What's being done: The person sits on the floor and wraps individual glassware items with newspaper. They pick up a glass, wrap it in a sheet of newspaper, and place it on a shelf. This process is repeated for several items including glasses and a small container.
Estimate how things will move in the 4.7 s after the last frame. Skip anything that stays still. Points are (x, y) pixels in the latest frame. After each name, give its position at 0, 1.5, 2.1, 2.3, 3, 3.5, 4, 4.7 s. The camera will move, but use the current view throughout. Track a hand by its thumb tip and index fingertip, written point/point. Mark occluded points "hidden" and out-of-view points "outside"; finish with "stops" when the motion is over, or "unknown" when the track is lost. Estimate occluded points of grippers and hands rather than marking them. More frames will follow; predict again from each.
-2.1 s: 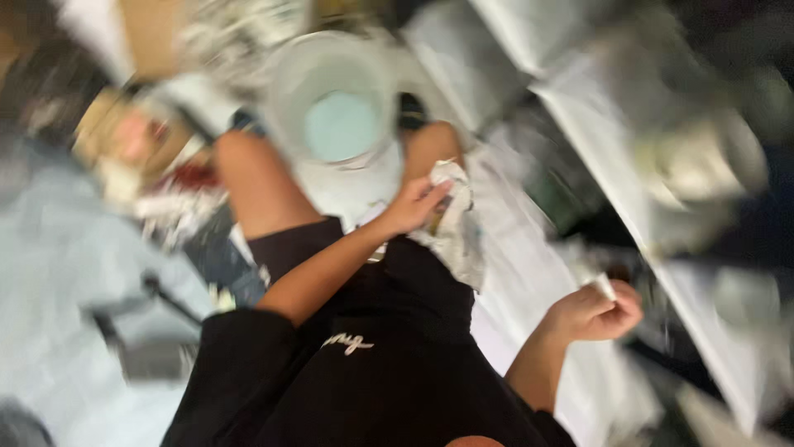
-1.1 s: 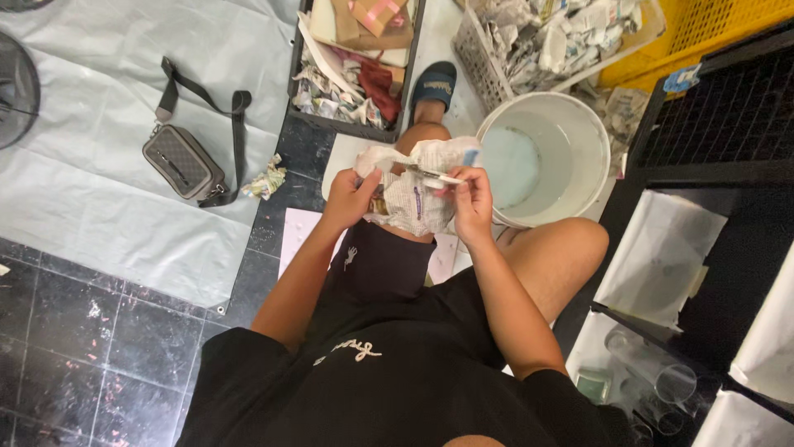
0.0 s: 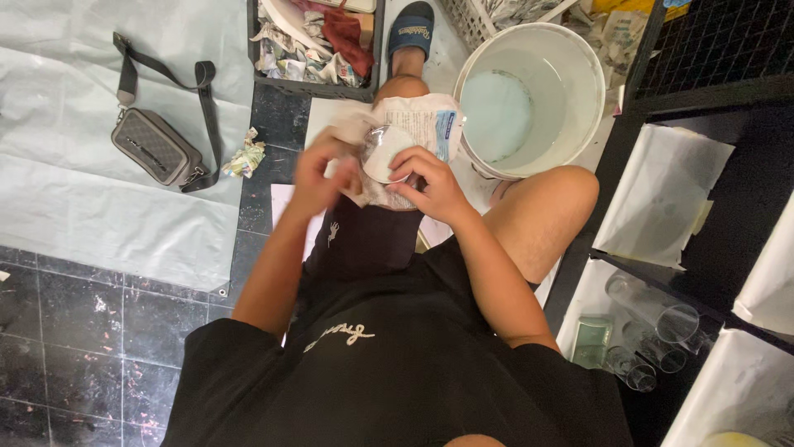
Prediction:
small newspaper piece with blue patch: (403, 143) (382, 159) (392, 171) (398, 168) (402, 166) (400, 160) (406, 159) (411, 157)
left hand: (354, 159)/(351, 164) (390, 154)/(387, 105) (391, 153)/(394, 136) (392, 164)/(392, 138) (393, 162)/(404, 137) (375, 168)/(396, 146) (394, 177)/(397, 163) (386, 167)/(409, 150)
right hand: (392, 190)/(398, 180) (370, 216)/(376, 156) (395, 188)/(382, 166) (414, 175)/(423, 150) (418, 186)/(417, 154) (404, 203)/(409, 142) (414, 173)/(413, 163) (423, 176)/(408, 156)

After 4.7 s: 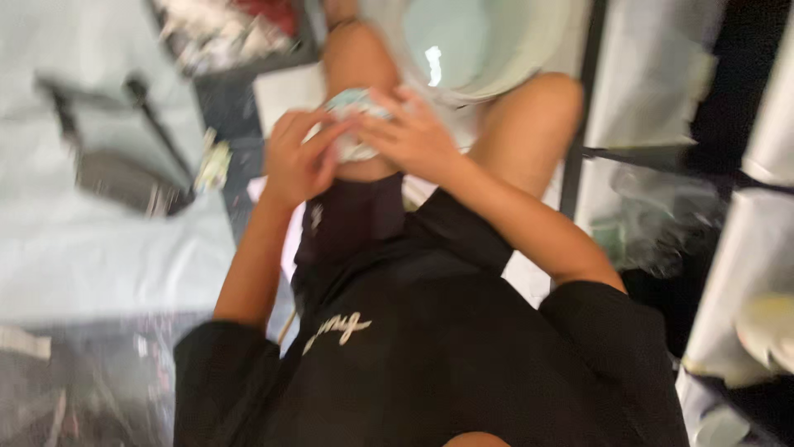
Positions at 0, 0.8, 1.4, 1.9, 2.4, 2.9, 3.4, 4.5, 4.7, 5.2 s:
small newspaper piece with blue patch: (356, 124) (658, 123) outside outside hidden hidden hidden outside outside hidden
newspaper sheet with blue headline and photo: hidden hidden hidden hidden hidden hidden hidden outside outside (557, 183)
left hand: (333, 144)/(348, 118) (612, 71)/(613, 76) (734, 61)/(750, 34) (678, 156)/(721, 83) (626, 155)/(653, 118) (572, 153)/(575, 155) outside outside outside (524, 183)/(576, 158)
right hand: (378, 141)/(354, 125) (651, 159)/(682, 127) outside outside outside (596, 182)/(607, 182) (527, 77)/(556, 74) outside outside (562, 170)/(590, 155)

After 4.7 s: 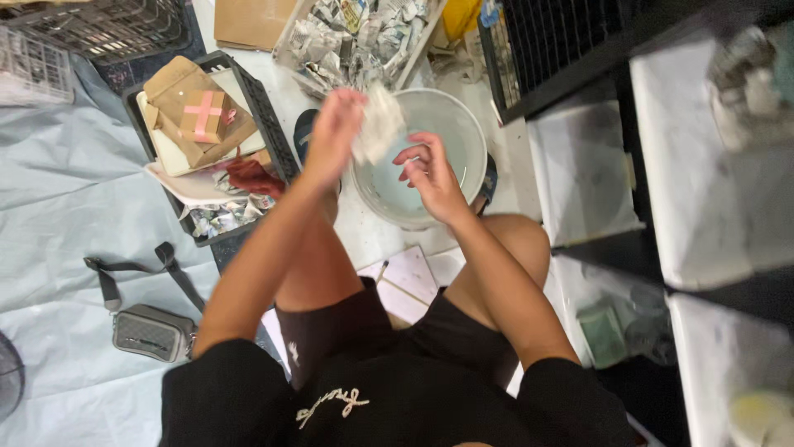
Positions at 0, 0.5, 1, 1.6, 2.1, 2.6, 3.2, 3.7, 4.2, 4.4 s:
newspaper sheet with blue headline and photo: (378, 123) (483, 319) (513, 309) (481, 312) (485, 337) (507, 320) (476, 309) (500, 318) (534, 324) (549, 324)
left hand: (364, 113)/(366, 105) (456, 325)/(483, 301) (501, 316)/(512, 308) (452, 288)/(453, 286) (455, 299)/(458, 299) (481, 342)/(492, 320) (480, 317)/(486, 300) (498, 354)/(516, 320) (482, 292)/(484, 286) (488, 273)/(488, 275)
right hand: (407, 172)/(415, 141) (486, 304)/(502, 289) (511, 342)/(543, 326) (506, 324)/(513, 309) (556, 345)/(519, 304) (553, 332)/(539, 299) (487, 361)/(524, 314) (484, 337)/(509, 299) (597, 349)/(580, 314) (619, 354)/(613, 332)

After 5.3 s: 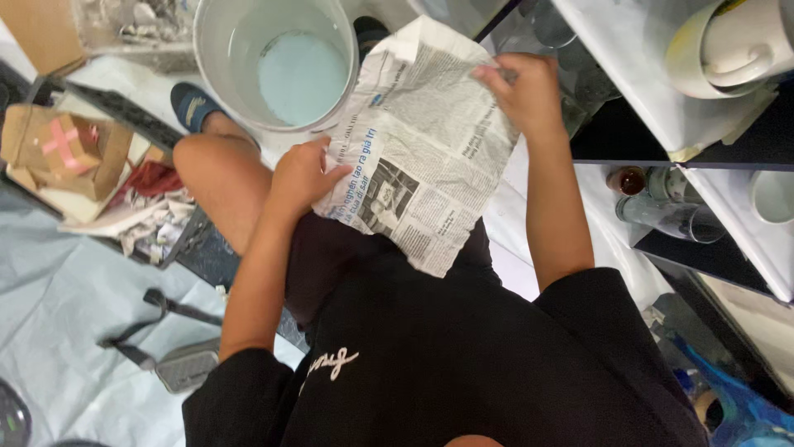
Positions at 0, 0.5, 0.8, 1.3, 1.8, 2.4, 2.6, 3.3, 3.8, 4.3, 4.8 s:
newspaper sheet with blue headline and photo: (419, 147) (416, 163) (421, 146) (417, 158) (422, 151) (405, 127) (408, 138) (391, 164) (403, 179) (397, 161) (396, 159)
tall clear ribbed glass: hidden hidden hidden outside outside (673, 92) (541, 141) (439, 88) (406, 93) (386, 89) (382, 93)
left hand: (351, 169)/(338, 142) (437, 215)/(460, 149) (446, 207)/(469, 141) (445, 207)/(467, 146) (443, 194)/(462, 145) (448, 182)/(467, 155) (471, 214)/(478, 159) (360, 160)/(351, 141) (376, 199)/(377, 193) (317, 137)/(318, 125) (350, 107)/(356, 76)
right hand: (473, 77)/(485, 74) (498, 108)/(507, 56) outside outside outside (677, 155)/(687, 147) (583, 180)/(592, 176) (472, 122)/(476, 117) (448, 103)/(452, 98) (426, 93)/(432, 86) (423, 112)/(430, 106)

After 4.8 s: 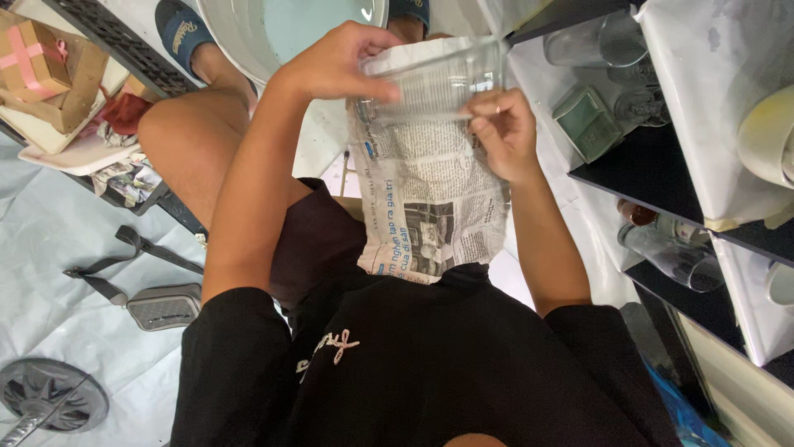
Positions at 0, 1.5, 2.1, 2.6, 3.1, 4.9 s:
newspaper sheet with blue headline and photo: (432, 168) (437, 162) (421, 168) (407, 157) (412, 157) (415, 118)
tall clear ribbed glass: (432, 84) (452, 99) (434, 107) (431, 102) (445, 90) hidden
left hand: (396, 100)/(406, 58) (407, 126)/(415, 65) (398, 134)/(396, 67) (395, 121)/(406, 68) (393, 111)/(399, 52) (404, 98)/(421, 48)
right hand: (474, 120)/(483, 115) (534, 101)/(540, 27) (471, 134)/(458, 60) (472, 129)/(479, 64) (476, 122)/(470, 44) (466, 115)/(456, 46)

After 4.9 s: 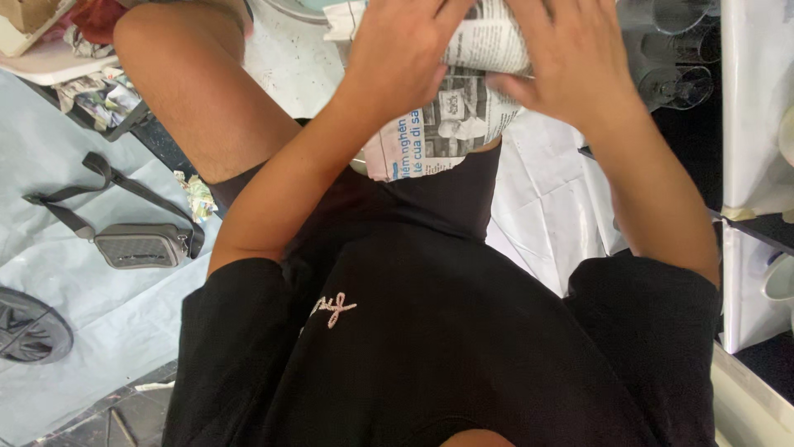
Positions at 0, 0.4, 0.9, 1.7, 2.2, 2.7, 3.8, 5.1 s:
newspaper sheet with blue headline and photo: (447, 81) (449, 103) (460, 126) (452, 167) (458, 178) (447, 161) (267, 82) outside
left hand: (436, 57)/outside (452, 107)/(473, 66) (437, 146)/(458, 81) (435, 195)/(456, 157) (425, 207)/(446, 170) (413, 201)/(416, 142) (242, 123)/(259, 83) (549, 45)/outside
right hand: (501, 86)/(511, 2) (492, 121)/(493, 45) (482, 160)/(475, 86) (489, 207)/(469, 142) (491, 220)/(477, 157) (473, 196)/(485, 118) (328, 90)/(317, 23) (671, 57)/outside

